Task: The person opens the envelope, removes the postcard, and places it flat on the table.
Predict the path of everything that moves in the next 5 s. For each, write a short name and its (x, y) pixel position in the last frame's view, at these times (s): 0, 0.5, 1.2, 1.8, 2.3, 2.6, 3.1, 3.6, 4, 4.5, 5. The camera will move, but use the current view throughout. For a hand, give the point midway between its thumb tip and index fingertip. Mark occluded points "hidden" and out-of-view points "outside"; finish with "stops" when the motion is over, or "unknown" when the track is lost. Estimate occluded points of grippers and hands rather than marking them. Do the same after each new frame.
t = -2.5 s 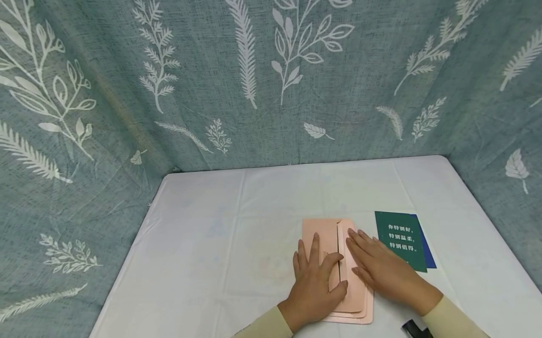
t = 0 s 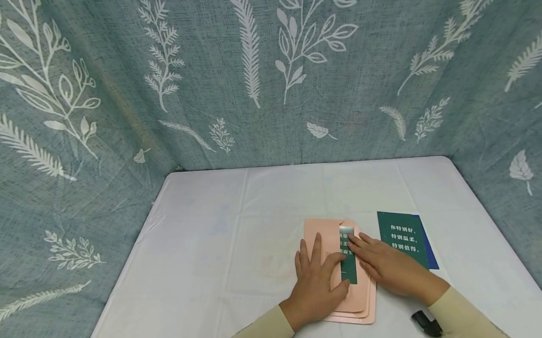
green postcard with white text: (347, 254) (349, 255) (351, 253) (353, 253) (354, 253) (355, 253) (356, 252) stops
right hand: (339, 250) (342, 250) (347, 248) (350, 247) (353, 248) (354, 248) (357, 246) (369, 229) (372, 225) (359, 231) (357, 232)

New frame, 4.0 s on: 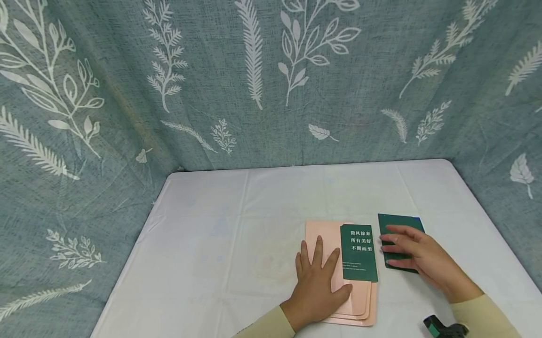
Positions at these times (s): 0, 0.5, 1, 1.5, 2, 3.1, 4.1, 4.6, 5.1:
green postcard with white text: (358, 253) (358, 253) (358, 252) (358, 251) (365, 250) (382, 247) (399, 245) stops
right hand: (373, 227) (360, 233) (358, 234) (359, 234) (367, 233) (385, 233) (397, 230) (407, 231) (415, 231)

